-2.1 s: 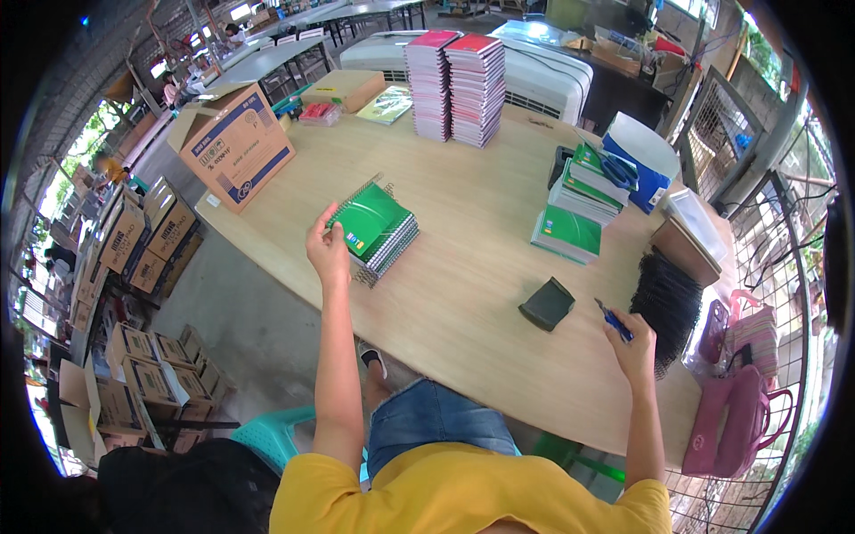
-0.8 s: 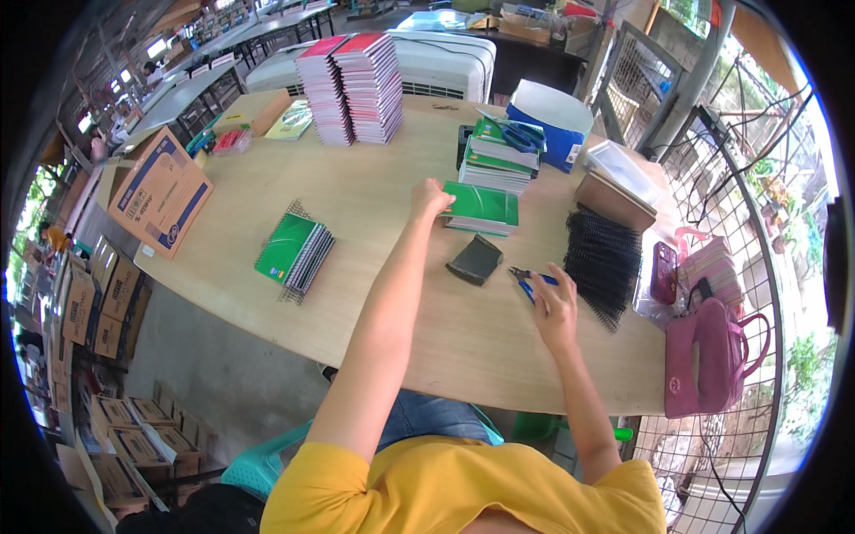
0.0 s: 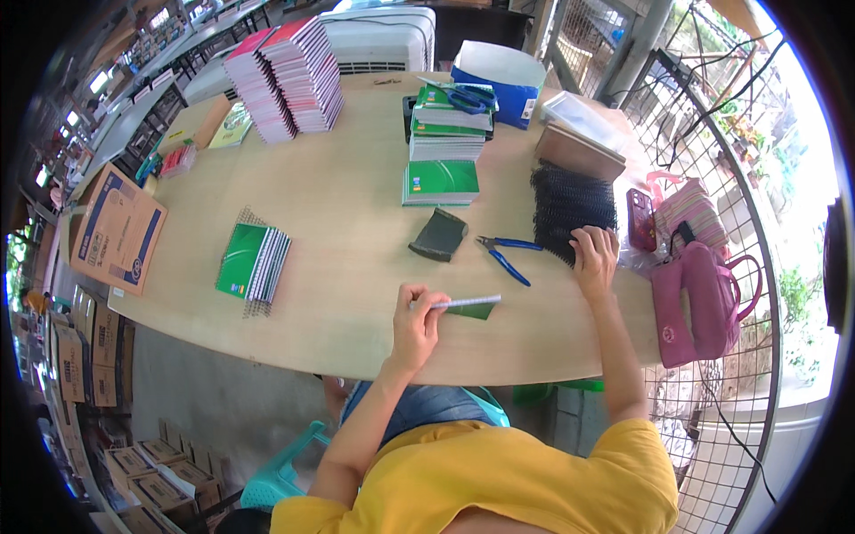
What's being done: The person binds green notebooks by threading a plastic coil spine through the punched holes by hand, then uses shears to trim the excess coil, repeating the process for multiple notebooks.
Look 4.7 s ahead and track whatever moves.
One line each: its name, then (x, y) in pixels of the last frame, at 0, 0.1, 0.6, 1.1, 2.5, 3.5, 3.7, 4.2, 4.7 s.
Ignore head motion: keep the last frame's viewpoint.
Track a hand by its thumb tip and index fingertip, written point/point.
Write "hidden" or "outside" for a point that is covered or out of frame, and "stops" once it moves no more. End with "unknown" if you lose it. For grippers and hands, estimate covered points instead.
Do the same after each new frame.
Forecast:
dark rubber pad: (438, 235) (438, 235) (438, 235) (438, 235) (438, 235) (475, 283) (474, 279) (452, 291) (436, 277)
green notebook: (468, 307) (464, 302) (468, 301) (471, 301) (447, 303) (443, 308) (448, 308) (440, 310) (441, 312)
black spiral coil: hidden hidden (571, 268) (549, 289) (517, 299) (492, 313) (479, 310) (457, 313) (446, 304)
left hand: (442, 305)/(443, 299) (442, 300)/(442, 294) (452, 299)/(443, 290) (461, 299)/(449, 289) (441, 300)/(430, 292) (448, 307)/(419, 290) (452, 307)/(425, 290) (411, 299)/(403, 285) (407, 296)/(401, 280)
right hand: (573, 242)/(575, 235) (573, 244)/(573, 238) (558, 270)/(557, 262) (528, 291)/(522, 283) (475, 291)/(476, 264) (490, 284)/(471, 286) (478, 284)/(465, 282) (458, 290)/(450, 281) (448, 282)/(438, 264)

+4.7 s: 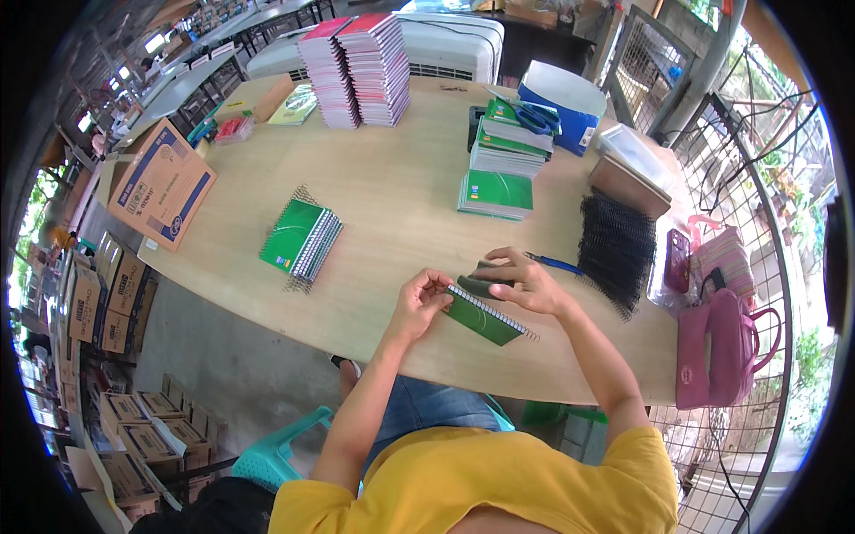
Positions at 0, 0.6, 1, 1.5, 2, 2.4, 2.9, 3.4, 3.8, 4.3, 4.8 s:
blue-handled cutting pliers: (549, 263) (540, 261) (517, 289) (507, 266) (493, 290) (558, 265) (530, 293) (542, 262) stops
dark rubber pad: (484, 283) (485, 277) (485, 277) (485, 277) (485, 277) (485, 277) (485, 277) (488, 260) stops
green notebook: (482, 318) (472, 313) (476, 312) (476, 322) (479, 323) (290, 244) (300, 237) (298, 230) stops
green notebook: (498, 190) (498, 190) (498, 190) (498, 190) (498, 190) (498, 190) (498, 190) (498, 190) (502, 190) (519, 197) (501, 314)
black spiral coil: (489, 311) (483, 300) (484, 295) (488, 301) (491, 303) (302, 228) (320, 250) hidden hidden hidden hidden
left hand: (450, 297)/(448, 281) (445, 293)/(425, 243) (454, 291)/(427, 241) (454, 294)/(426, 245) (455, 294)/(426, 247) (263, 205)/(269, 190) (329, 197)/(332, 200) (329, 187)/(336, 173) (487, 182)/(472, 179) (470, 193)/(465, 161) (479, 318)/(481, 302)
right hand: (494, 291)/(486, 272) (541, 273)/(547, 245) (510, 293)/(504, 259) (504, 280)/(481, 262) (499, 302)/(494, 274) (547, 280)/(554, 253) (533, 306)/(542, 277) (489, 298)/(487, 261) (528, 278)/(532, 255) (598, 294)/(601, 281) (588, 296)/(592, 288)

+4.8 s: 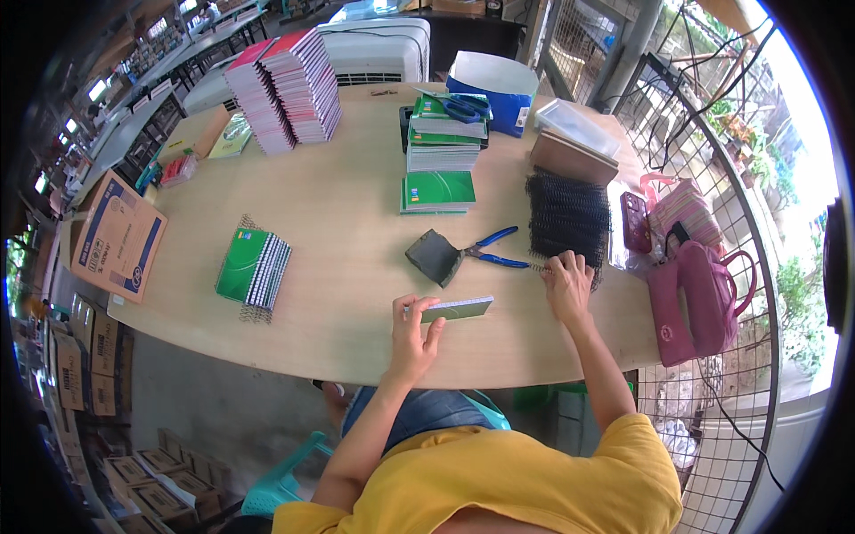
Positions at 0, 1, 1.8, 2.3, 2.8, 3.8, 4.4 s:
dark rubber pad: (434, 258) (434, 258) (434, 258) (452, 256) (480, 291) (456, 286) (438, 278)
green notebook: (457, 310) (458, 313) (452, 311) (427, 312) (446, 312) (454, 317) (446, 321)
black spiral coil: (564, 272) (533, 308) (520, 299) (489, 306) (485, 312) (470, 313) (461, 310)
left hand: (438, 317)/(436, 301) (450, 310)/(435, 302) (448, 308)/(434, 301) (437, 311)/(402, 294) (455, 311)/(422, 291) (420, 303)/(412, 291) (413, 307)/(395, 272)
right hand: (547, 274)/(550, 265) (500, 312)/(497, 305) (488, 314)/(483, 299) (469, 281)/(446, 267) (483, 290)/(473, 289) (459, 287)/(449, 287) (487, 265)/(482, 235)

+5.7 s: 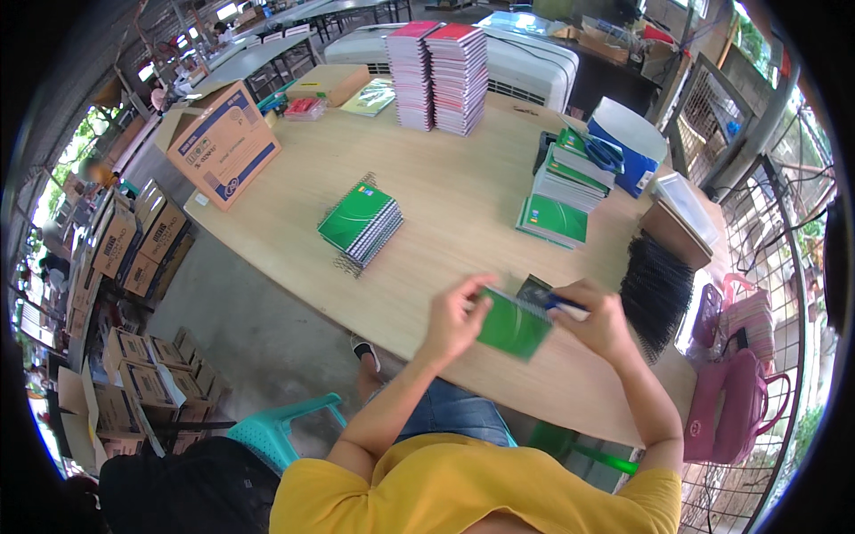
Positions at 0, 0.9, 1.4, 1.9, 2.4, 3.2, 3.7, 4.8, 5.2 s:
blue-handled cutting pliers: (564, 306) (600, 298) stops
dark rubber pad: (534, 294) (533, 286) (543, 268) (543, 268) (543, 268) (543, 268) (543, 268) (540, 267) (568, 327)
green notebook: (512, 323) (350, 213) stops
green notebook: (556, 218) (556, 218) (553, 221) (534, 299) (535, 343) (537, 341) (535, 339) (530, 338) (523, 332)
black spiral coil: (522, 306) (343, 195) (343, 195) hidden hidden hidden hidden hidden hidden
black spiral coil: hidden hidden hidden hidden (648, 322) (592, 352) (591, 353) (581, 347) (572, 358)
left hand: (481, 300)/(483, 273) (411, 213)/(401, 192) (536, 208)/(522, 200) (495, 282)/(512, 259) (516, 335)/(517, 326) (517, 329)/(520, 322) (514, 327)/(515, 321) (536, 340)/(516, 316) (530, 336)/(507, 309)
right hand: (557, 310)/(559, 292) (544, 329)/(546, 302) (590, 326)/(604, 302) (630, 332)/(637, 323) (644, 317)/(642, 297) (576, 343)/(570, 337) (571, 348)/(570, 339) (538, 285)/(545, 255) (566, 334)/(552, 324)

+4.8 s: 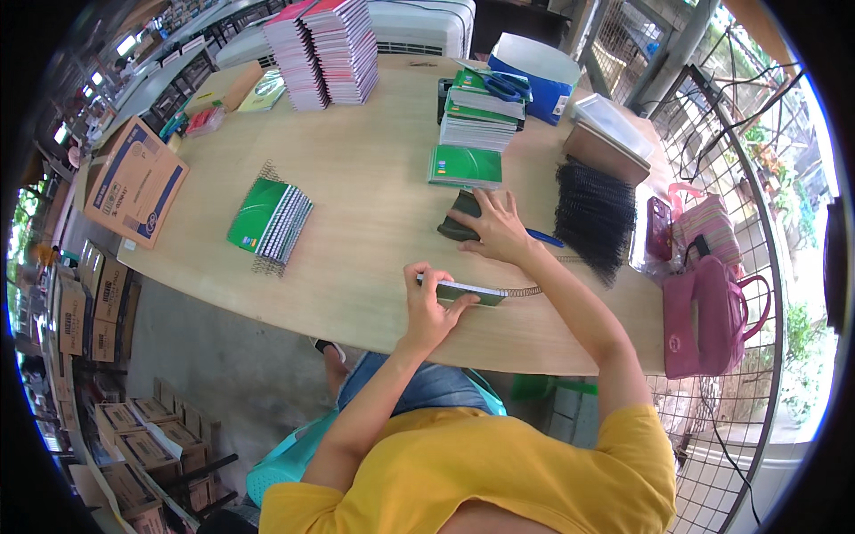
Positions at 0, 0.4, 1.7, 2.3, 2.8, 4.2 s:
blue-handled cutting pliers: (542, 238) (542, 238) (542, 238) (515, 234) (491, 234) (523, 243)
dark rubber pad: (462, 218) (506, 274) (471, 267) (472, 240) stops
green notebook: (469, 294) (460, 289) (468, 295) (456, 291) (451, 285) (265, 213)
black spiral coil: (526, 291) (519, 305) (480, 294) (469, 276) (460, 267) (278, 222)
left hand: (476, 294)/(448, 275) (468, 291)/(436, 270) (434, 277)/(426, 261) (425, 278)/(405, 240) (422, 270)/(399, 230) (283, 172)/(285, 176)
right hand: (465, 237)/(466, 204) (505, 281)/(490, 273) (474, 265)/(466, 264) (510, 246)/(518, 219) (492, 244)/(489, 214) (526, 252)/(529, 233)

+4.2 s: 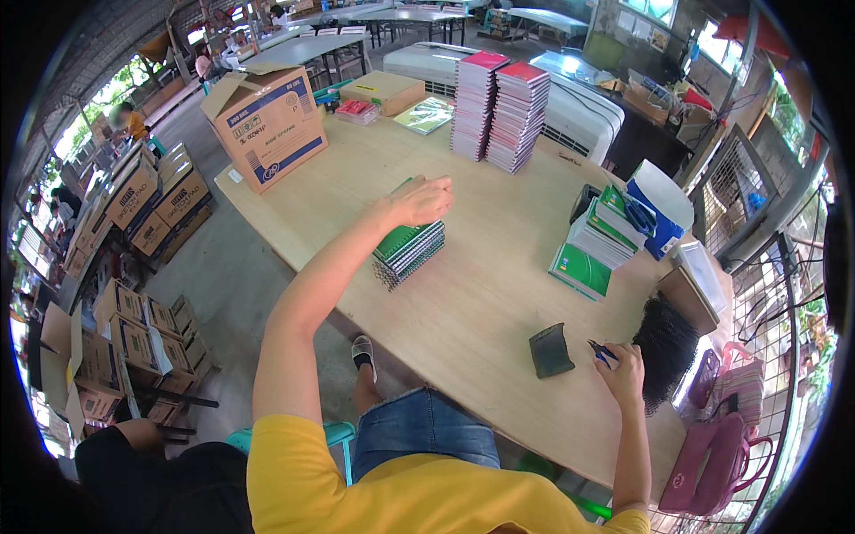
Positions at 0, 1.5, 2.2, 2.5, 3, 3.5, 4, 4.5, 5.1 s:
blue-handled cutting pliers: (603, 352) (641, 336) stops
dark rubber pad: (550, 351) (550, 351) (550, 351) (550, 351) (550, 351) (550, 351) (550, 351) (567, 315) (592, 375)
green notebook: (583, 268) (566, 255) (558, 389) (563, 389) (558, 376) (558, 378) (556, 377) (538, 369) (546, 369)
black spiral coil: hidden hidden (647, 399) (621, 407) (605, 401) (606, 399) (604, 400) (581, 391) (587, 396)
left hand: (437, 203)/(436, 206) (551, 248)/(539, 225) (545, 384)/(551, 369) (553, 384)/(555, 369) (548, 373)/(547, 360) (547, 374)/(547, 363) (548, 375)/(548, 365) (538, 377)/(527, 357) (550, 374)/(536, 345)
right hand: (599, 361)/(608, 346) (609, 394)/(623, 375) (624, 393)/(626, 386) (603, 400)/(603, 392) (587, 399)/(588, 391) (581, 395)/(587, 386) (577, 394)/(582, 386) (554, 322)/(579, 316) (617, 387)/(593, 375)

